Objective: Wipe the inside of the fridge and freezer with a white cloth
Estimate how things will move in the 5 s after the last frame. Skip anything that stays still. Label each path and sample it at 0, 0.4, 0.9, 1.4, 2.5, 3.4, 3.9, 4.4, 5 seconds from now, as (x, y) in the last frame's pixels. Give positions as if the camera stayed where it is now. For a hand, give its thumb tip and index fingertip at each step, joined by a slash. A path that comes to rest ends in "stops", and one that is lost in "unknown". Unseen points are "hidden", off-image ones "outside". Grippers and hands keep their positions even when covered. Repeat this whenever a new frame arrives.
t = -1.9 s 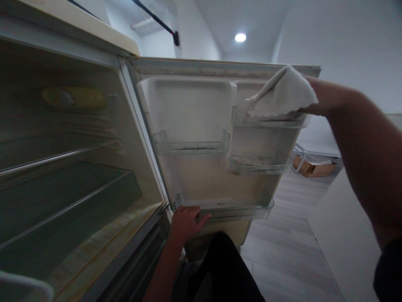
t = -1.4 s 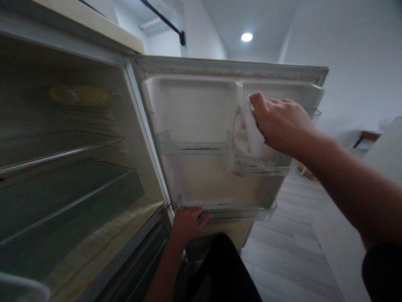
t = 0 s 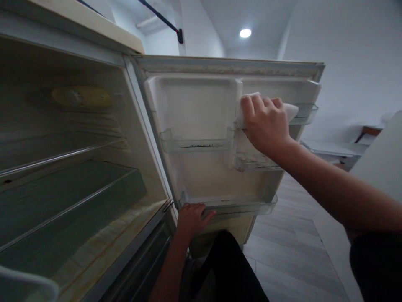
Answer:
white cloth: (264, 107) (262, 112) (295, 113) (265, 111) (308, 118) (307, 120) (254, 148) (253, 143) (252, 138)
fridge door with clear shelves: (227, 138) (228, 137) (232, 137) (231, 137) (233, 144) (233, 145) (230, 144) (229, 140) (228, 140)
left hand: (215, 212)/(205, 213) (215, 211)/(205, 213) (215, 211)/(205, 213) (216, 209)/(206, 212) (212, 219)/(199, 220) (211, 217)/(198, 219) (211, 216)/(198, 219) (214, 212)/(202, 215) (215, 210)/(204, 214)
right hand: (246, 115)/(245, 105) (259, 122)/(261, 109) (278, 123)/(287, 118) (252, 121)/(256, 110) (290, 131)/(310, 120) (298, 131)/(304, 117) (251, 157)/(239, 142) unknown

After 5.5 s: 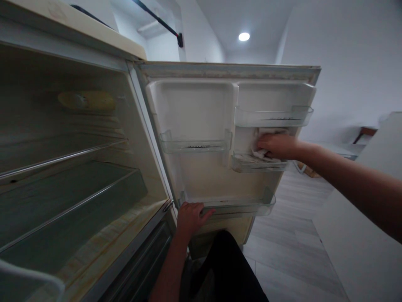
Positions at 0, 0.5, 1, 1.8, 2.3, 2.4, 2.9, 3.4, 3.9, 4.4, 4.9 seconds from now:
white cloth: (264, 146) (240, 151) (261, 155) (238, 164) (232, 157) (233, 156) (265, 157) (242, 159) (255, 157) (273, 152) (241, 168)
fridge door with clear shelves: (226, 140) (225, 140) (225, 139) (225, 139) (219, 137) (219, 136) (220, 136) (219, 136) (220, 136) (222, 136) (224, 136)
left hand: (213, 210)/(202, 213) (212, 211)/(200, 215) (212, 212)/(199, 215) (213, 209)/(203, 213) (216, 203)/(207, 206) (216, 203)/(207, 206) (216, 204)/(207, 207) stops
right hand: (264, 153)/(258, 151) (242, 158)/(240, 158) (264, 160)/(261, 161) (245, 167)/(234, 158) (238, 158)/(233, 151) (239, 158)/(234, 151) (267, 156)/(265, 149) (241, 160)/(239, 155) (255, 158)/(253, 150) (263, 163)/(277, 144) (226, 179)/(224, 165)

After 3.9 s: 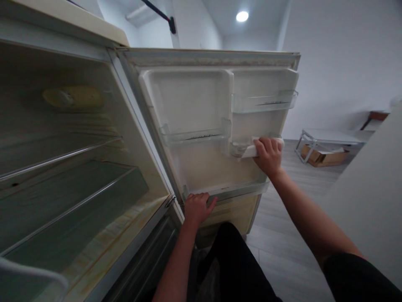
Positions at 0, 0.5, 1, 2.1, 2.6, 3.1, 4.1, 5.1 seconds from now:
white cloth: (255, 148) (273, 142) (240, 161) (204, 169) (222, 173) (264, 165) (215, 185) (244, 173)
fridge door with clear shelves: (218, 128) (220, 128) (222, 129) (226, 132) stops
right hand: (255, 149)/(252, 142) (264, 154)/(277, 134) (225, 172)/(222, 158) (195, 180)/(185, 166) (215, 181)/(203, 174) (250, 167)/(239, 163) (203, 194)/(197, 196) (232, 181)/(223, 181)

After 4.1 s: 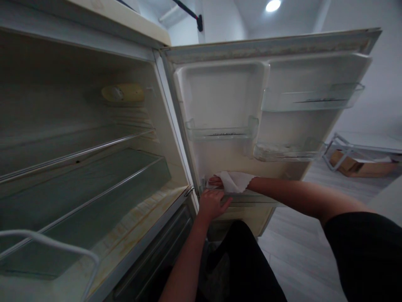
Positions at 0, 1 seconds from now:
white cloth: (233, 181) (265, 172)
right hand: (220, 188)/(214, 190) (251, 179)/(241, 178)

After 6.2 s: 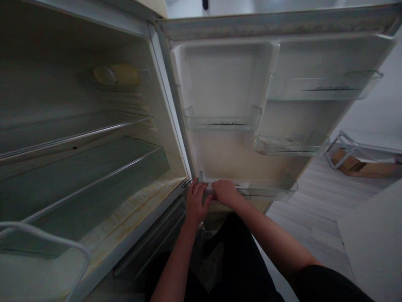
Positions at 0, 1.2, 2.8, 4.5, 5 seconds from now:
white cloth: hidden hidden (229, 187) (285, 194) (288, 184)
fridge door with clear shelves: (257, 119) (257, 119) (251, 116) (244, 114) (242, 113)
left hand: (210, 195)/(208, 185) (211, 195)/(208, 186) (218, 198)/(209, 183) (219, 196)/(212, 182) (221, 195)/(213, 182)

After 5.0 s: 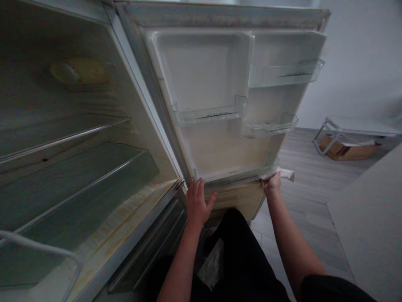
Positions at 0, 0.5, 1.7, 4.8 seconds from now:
white cloth: (280, 174) (225, 187) (282, 182) hidden
right hand: (280, 167)/(268, 165) (221, 182)/(210, 182) (283, 176)/(277, 176) unknown

